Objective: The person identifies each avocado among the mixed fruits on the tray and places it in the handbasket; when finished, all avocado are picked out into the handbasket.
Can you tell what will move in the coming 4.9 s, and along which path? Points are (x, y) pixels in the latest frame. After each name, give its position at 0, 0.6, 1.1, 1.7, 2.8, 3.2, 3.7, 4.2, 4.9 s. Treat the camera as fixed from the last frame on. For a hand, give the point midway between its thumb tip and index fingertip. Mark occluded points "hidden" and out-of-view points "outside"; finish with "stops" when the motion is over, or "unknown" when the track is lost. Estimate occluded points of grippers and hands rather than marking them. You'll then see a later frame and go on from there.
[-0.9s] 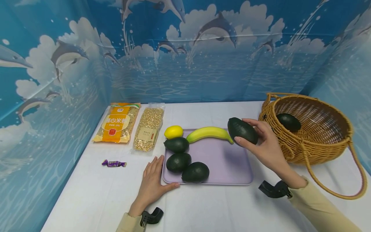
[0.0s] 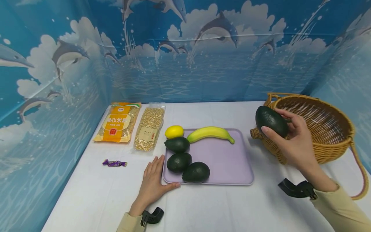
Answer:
dark green avocado: (272, 122) (300, 118) (315, 116) (318, 113) (314, 115) (303, 121) (307, 128) (313, 138) (313, 138)
right hand: (276, 120) (304, 116) (320, 114) (322, 108) (319, 108) (316, 110) (299, 117) (256, 140) (218, 156)

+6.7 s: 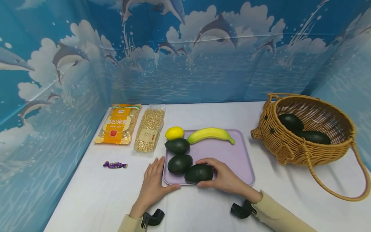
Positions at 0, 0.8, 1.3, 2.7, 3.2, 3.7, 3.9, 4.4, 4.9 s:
dark green avocado: (199, 173) (205, 172) (213, 166) (261, 132) (288, 121) (312, 113) (319, 111) (329, 112) (327, 116)
right hand: (203, 174) (209, 172) (217, 167) (264, 131) (292, 118) (316, 109) (325, 108) (336, 108) (332, 109)

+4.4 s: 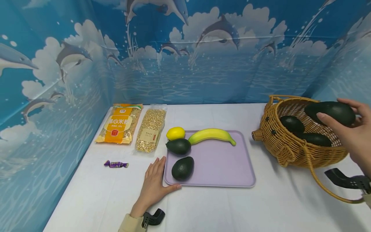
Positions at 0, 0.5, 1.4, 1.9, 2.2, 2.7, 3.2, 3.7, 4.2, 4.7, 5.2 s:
dark green avocado: (330, 113) (328, 118) (310, 125) (299, 130) stops
dark green avocado: (183, 168) (183, 168) (183, 168) (183, 168) (183, 168) (183, 168) (182, 169) (184, 169) (185, 170) (190, 171) (202, 168)
right hand: (337, 110) (333, 111) (301, 122) (257, 138) (227, 147) (194, 162) (187, 167) (185, 170) (186, 170) (191, 171) (201, 168)

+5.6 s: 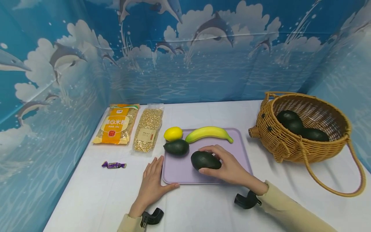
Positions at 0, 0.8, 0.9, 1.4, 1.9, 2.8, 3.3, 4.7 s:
dark green avocado: (206, 161) (246, 132) (254, 128) (293, 115) (314, 111) (315, 111) (289, 118) (289, 118)
right hand: (206, 161) (247, 132) (255, 127) (293, 110) (315, 105) (315, 105) (315, 109) (230, 137)

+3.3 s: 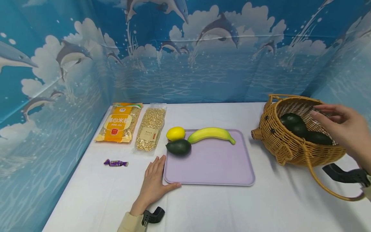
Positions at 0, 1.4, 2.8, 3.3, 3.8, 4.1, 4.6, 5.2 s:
dark green avocado: (179, 148) (179, 148) (179, 148) (179, 151) (180, 153) (182, 154) (187, 154) (196, 151)
right hand: (319, 112) (233, 138) (183, 146) (181, 151) (183, 153) (184, 155) (189, 155) (199, 151)

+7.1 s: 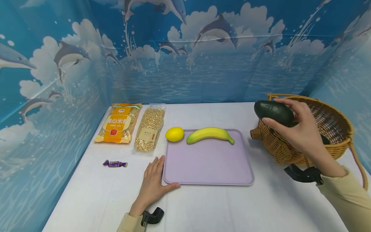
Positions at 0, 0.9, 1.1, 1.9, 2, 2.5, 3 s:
dark green avocado: (274, 113) (317, 108) (322, 109) (323, 111) (323, 111) (323, 111) (319, 136)
right hand: (276, 111) (320, 105) (326, 104) (328, 105) (328, 106) (327, 106) (325, 109)

